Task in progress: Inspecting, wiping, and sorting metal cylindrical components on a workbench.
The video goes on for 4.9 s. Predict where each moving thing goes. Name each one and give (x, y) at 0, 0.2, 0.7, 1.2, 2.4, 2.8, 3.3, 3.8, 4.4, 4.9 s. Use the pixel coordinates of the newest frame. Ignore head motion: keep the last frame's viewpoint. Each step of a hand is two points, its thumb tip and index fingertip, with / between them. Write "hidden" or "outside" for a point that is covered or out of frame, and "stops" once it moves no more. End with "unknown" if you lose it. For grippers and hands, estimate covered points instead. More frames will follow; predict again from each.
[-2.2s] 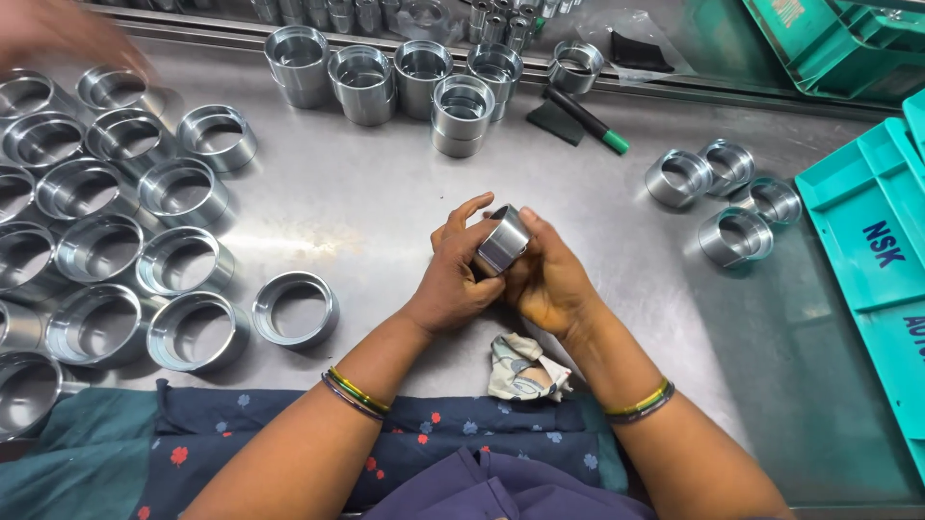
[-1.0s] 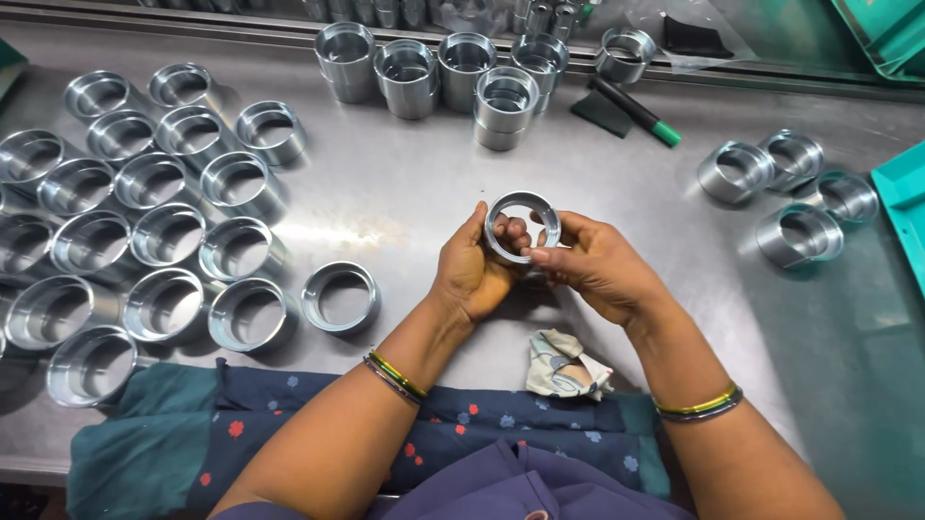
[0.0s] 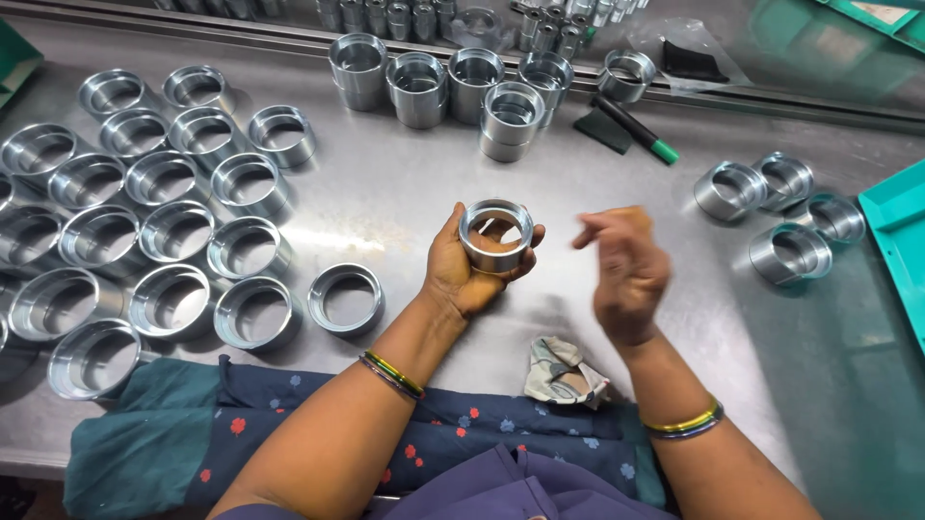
shiny steel ring: (496, 235) (491, 236) (676, 250) (710, 236) stops
shiny steel ring: (345, 299) (345, 299) (373, 291) (479, 214) (527, 244) (509, 243) (504, 240) (497, 240) (504, 231) (622, 195)
shiny steel ring: (247, 250) (247, 250) (247, 250) (247, 250) (247, 250) (247, 250) (247, 250) (247, 250) (247, 250) (208, 247)
left hand: (457, 202)/(507, 203) (450, 202)/(509, 204) (402, 288)/(378, 264) (486, 246)/(480, 225) (531, 284)/(534, 229) (468, 222)/(490, 236) (465, 213)/(486, 229) (462, 205)/(516, 201) (456, 204)/(513, 207) (277, 254)/(261, 250)
right hand: (597, 241)/(574, 229) (570, 249)/(565, 233) (650, 277)/(661, 273) (543, 220)/(503, 230) (537, 241)/(530, 209) (551, 241)/(526, 247) (530, 255)/(517, 231) (498, 267)/(486, 233) (499, 287)/(492, 254) (591, 215)/(590, 209)

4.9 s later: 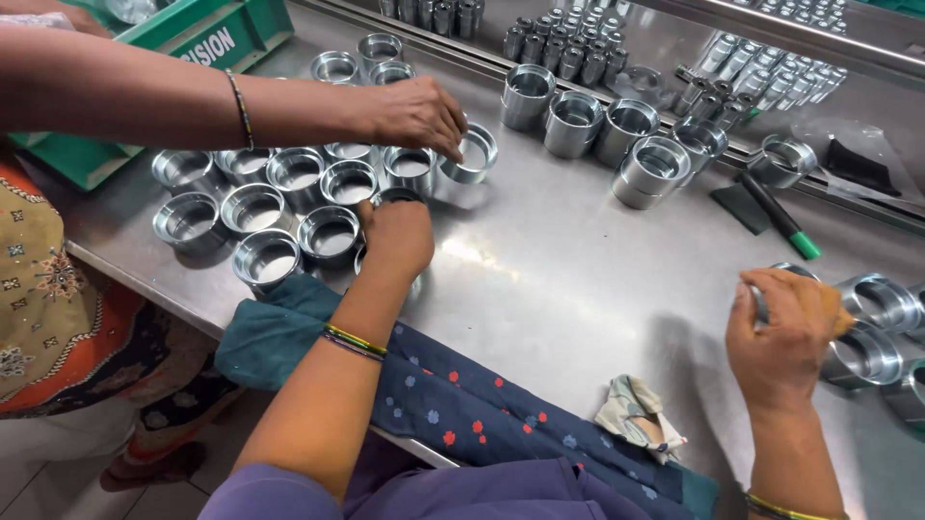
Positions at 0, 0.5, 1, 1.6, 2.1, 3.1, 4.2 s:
shiny steel ring: (785, 289) (814, 306) stops
shiny steel ring: (397, 205) (680, 288) (678, 292) (683, 298) (695, 304) (684, 295) (676, 303)
left hand: (430, 232)/(418, 224) (664, 327)/(664, 289) (644, 336)/(664, 292) (646, 342)/(667, 295) (652, 348)/(679, 299) (656, 334)/(675, 300) (634, 274)/(651, 293)
right hand: (742, 297)/(743, 291) (730, 285)/(646, 287) (682, 303)/(673, 278) (666, 309)/(679, 270) (719, 291)/(664, 287) (706, 292)/(662, 289) (654, 303)/(662, 284)

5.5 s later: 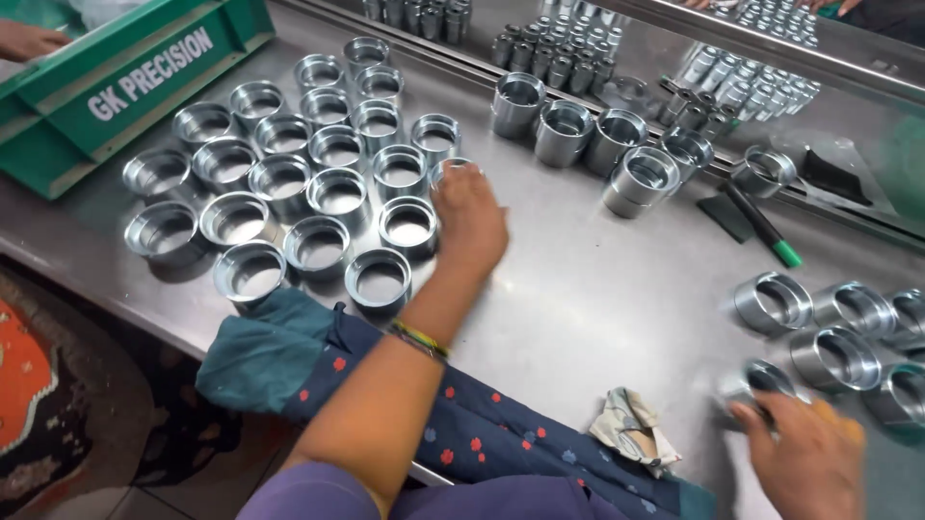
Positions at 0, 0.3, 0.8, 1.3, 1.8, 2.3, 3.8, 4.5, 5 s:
shiny steel ring: (760, 391) (802, 385) (865, 438) stops
shiny steel ring: (454, 178) (514, 231) (677, 310) (692, 308) (690, 311) (687, 312) (643, 318) (645, 308) (627, 290)
left hand: (515, 213)/(482, 169) (541, 245)/(533, 242) (639, 349)/(656, 312) (635, 352)/(659, 314) (637, 354)/(667, 314) (637, 357)/(662, 319) (618, 273)/(620, 298) (627, 268)/(620, 295) (606, 252)/(624, 274)
right hand: (738, 409)/(759, 399) (786, 350)/(791, 347) (691, 312)/(652, 303) (675, 324)/(666, 292) (709, 307)/(645, 304) (672, 325)/(670, 292) (682, 295)/(659, 309) (620, 330)/(634, 314) (622, 331)/(644, 290)

